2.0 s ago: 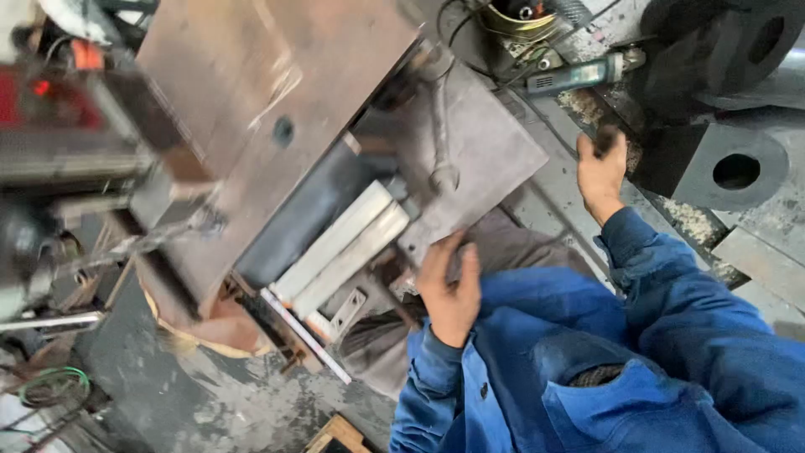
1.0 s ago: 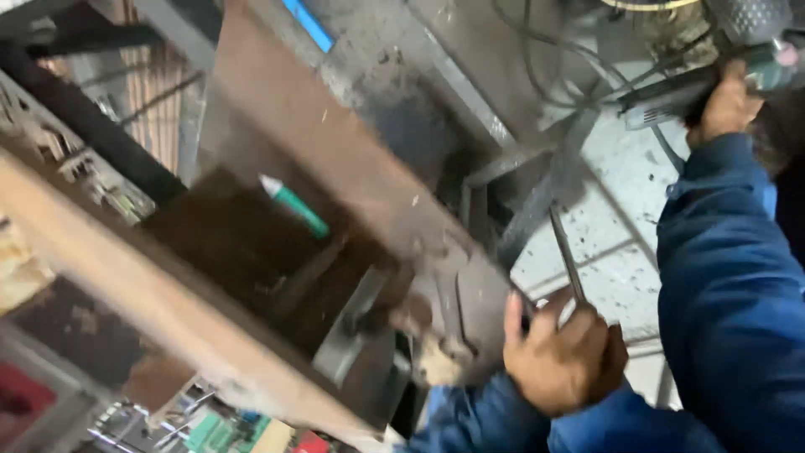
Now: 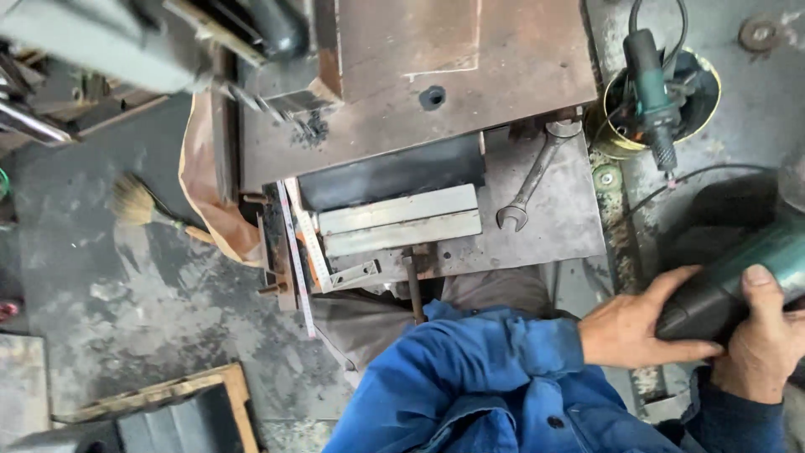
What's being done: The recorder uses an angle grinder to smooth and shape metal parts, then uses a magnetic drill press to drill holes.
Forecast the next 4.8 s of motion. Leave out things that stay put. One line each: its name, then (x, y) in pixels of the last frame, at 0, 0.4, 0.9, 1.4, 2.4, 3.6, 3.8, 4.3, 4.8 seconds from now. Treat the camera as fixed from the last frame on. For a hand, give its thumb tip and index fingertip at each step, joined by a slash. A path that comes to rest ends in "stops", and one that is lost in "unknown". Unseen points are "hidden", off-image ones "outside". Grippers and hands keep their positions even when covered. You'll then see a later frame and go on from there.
teal angle grinder with green guard: (755, 269) (724, 285) (692, 283) (630, 123) (570, 58) (575, 73) (578, 63) (562, 55) (564, 27)
left hand: (717, 363)/(694, 266) (626, 396)/(631, 315) (614, 377)/(629, 330) (600, 280)/(602, 235) (567, 62)/(599, 57) (576, 76)/(616, 69) (579, 78)/(618, 74) (556, 73)/(598, 64) (560, 58)/(595, 53)
right hand: (753, 280)/(765, 260) (798, 265)/(741, 252) (710, 281)/(684, 257) (593, 137)/(656, 73) (540, 95)/(572, 26) (553, 104)/(581, 31) (557, 85)/(589, 2) (538, 76)/(564, 7) (538, 61)/(571, 6)

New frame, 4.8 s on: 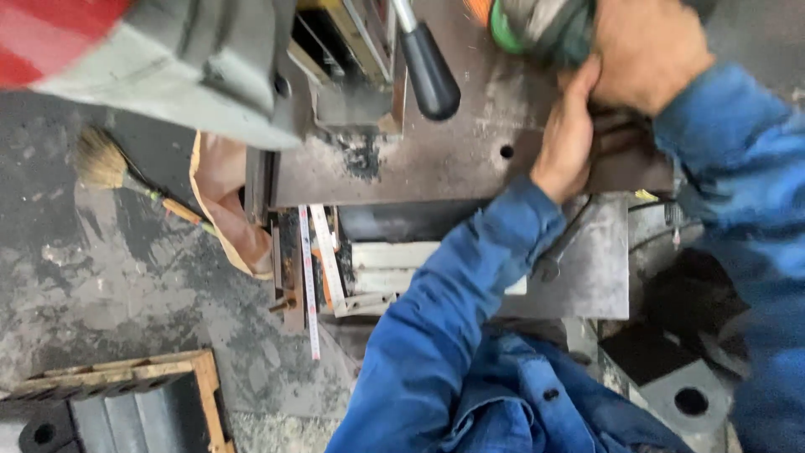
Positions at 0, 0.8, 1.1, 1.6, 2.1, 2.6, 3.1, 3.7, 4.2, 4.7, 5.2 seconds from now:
teal angle grinder with green guard: (591, 44) (578, 54) (571, 73) (571, 72) (593, 67) (604, 61) (603, 72) (614, 79) (624, 91) (626, 94) (602, 92)
left hand: (584, 81)/(611, 78) (570, 93)/(600, 91) (566, 107)/(603, 101) (568, 108)/(599, 104) (586, 106)/(611, 105) (600, 93)/(621, 89) (602, 93)/(622, 91) (615, 95)/(644, 91) (627, 116)/(659, 117) (623, 121)/(656, 127) (595, 125)/(632, 128)
right hand: (560, 79)/(610, 24) (556, 82)/(598, 16) (554, 98)/(600, 17) (549, 97)/(600, 20) (571, 100)/(623, 29) (596, 109)/(634, 25) (600, 106)/(633, 37) (616, 123)/(641, 49) (630, 123)/(667, 45) (632, 116)/(667, 47) (607, 112)/(627, 33)

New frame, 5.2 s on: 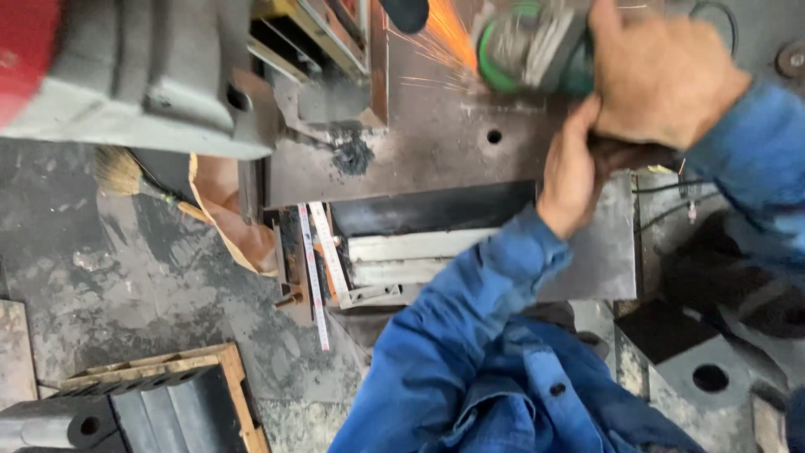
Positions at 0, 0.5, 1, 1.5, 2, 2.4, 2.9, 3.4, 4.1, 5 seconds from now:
teal angle grinder with green guard: (589, 69) (576, 55) (566, 46) (564, 48) (566, 61) (556, 67) (578, 40) (588, 28) (580, 45) (597, 30)
left hand: (584, 105)/(626, 103) (568, 93)/(612, 91) (560, 83)/(600, 79) (555, 86)/(596, 82) (559, 85)/(600, 80) (552, 79)/(587, 74) (569, 73)/(607, 65) (576, 74)/(612, 70) (574, 68)/(605, 63) (582, 59)/(611, 52)
right hand: (593, 91)/(607, 3) (568, 81)/outside (567, 75)/(586, 5) (560, 80)/outside (567, 109)/(583, 32) (556, 90)/outside (584, 54)/(612, 7) (590, 60)/(625, 6) (583, 79)/outside (605, 71)/outside

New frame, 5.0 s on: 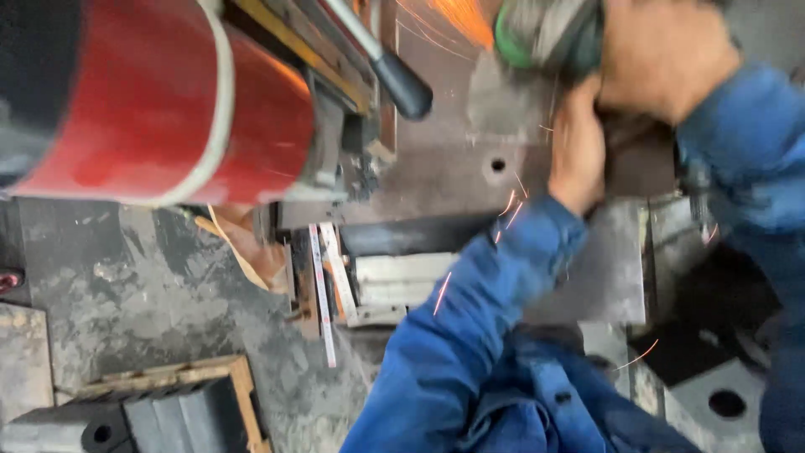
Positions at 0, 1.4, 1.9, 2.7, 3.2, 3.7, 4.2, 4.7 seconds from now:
teal angle grinder with green guard: (594, 53) (590, 46) (598, 68) (586, 54) (587, 41) (587, 19) (579, 3) (570, 44)
left hand: (579, 80)/(607, 74) (581, 81)/(614, 82) (595, 90)/(617, 81) (579, 70)/(609, 70) (577, 63)/(609, 62) (574, 54)/(608, 51) (558, 51)/(588, 53) (560, 72)/(592, 72)
right hand: (601, 91)/(625, 14) (597, 94)/(613, 14) (612, 103)/(632, 38) (593, 83)/outside (589, 54)/outside (591, 40)/(620, 5) (575, 41)/(596, 0) (570, 88)/outside

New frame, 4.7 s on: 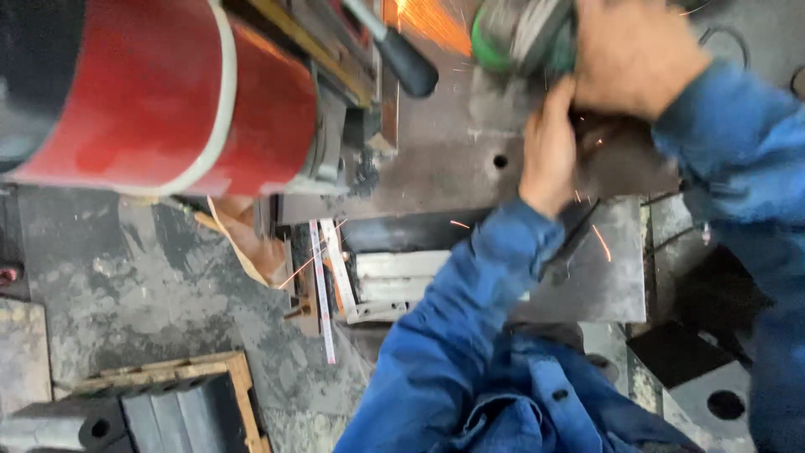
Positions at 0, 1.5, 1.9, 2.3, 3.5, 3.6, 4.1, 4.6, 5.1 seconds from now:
teal angle grinder with green guard: (572, 53) (566, 38) (582, 44) (598, 36) (563, 82) (566, 90) (605, 38) (604, 44) (610, 85)
left hand: (562, 81)/(593, 81) (552, 73)/(585, 73) (569, 74)/(597, 75) (588, 76)/(613, 77) (554, 114)/(580, 112) (558, 108)/(577, 96) (595, 77)/(617, 73) (586, 76)/(616, 88) (605, 109)/(622, 108)
right hand: (571, 97)/(596, 2) (565, 58)/outside (577, 83)/(604, 16) (598, 73)/(620, 50) (561, 103)/(592, 55) (569, 117)/(590, 45) (598, 94)/(625, 33) (597, 73)/(624, 55) (615, 124)/(637, 46)

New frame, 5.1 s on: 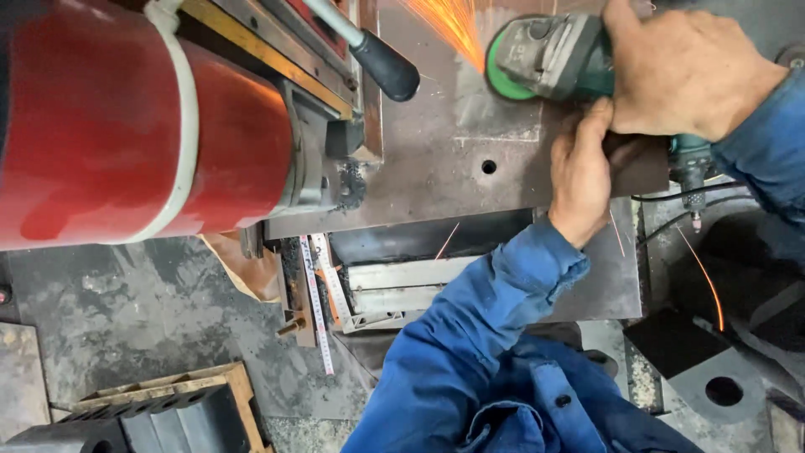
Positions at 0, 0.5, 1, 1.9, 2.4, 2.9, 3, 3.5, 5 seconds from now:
teal angle grinder with green guard: (604, 69) (608, 89) (599, 84) (550, 90) (541, 70) (787, 269) (797, 286) (795, 302) outside
left hand: (600, 95)/(617, 92) (601, 120)/(616, 115) (590, 120)/(605, 119) (541, 128)/(558, 120) (539, 117)/(564, 111) (703, 381)/(690, 302) (698, 388)/(702, 324) (716, 399)/(735, 326) (610, 10)/(645, 12)
right hand: (612, 109)/(630, 27) (613, 120)/(630, 33) (601, 119)/(623, 36) (554, 120)/(564, 34) (542, 95)/(563, 18) (785, 244)/(768, 239) (800, 260)/(772, 262) (802, 271)/(789, 264) (623, 20)/outside

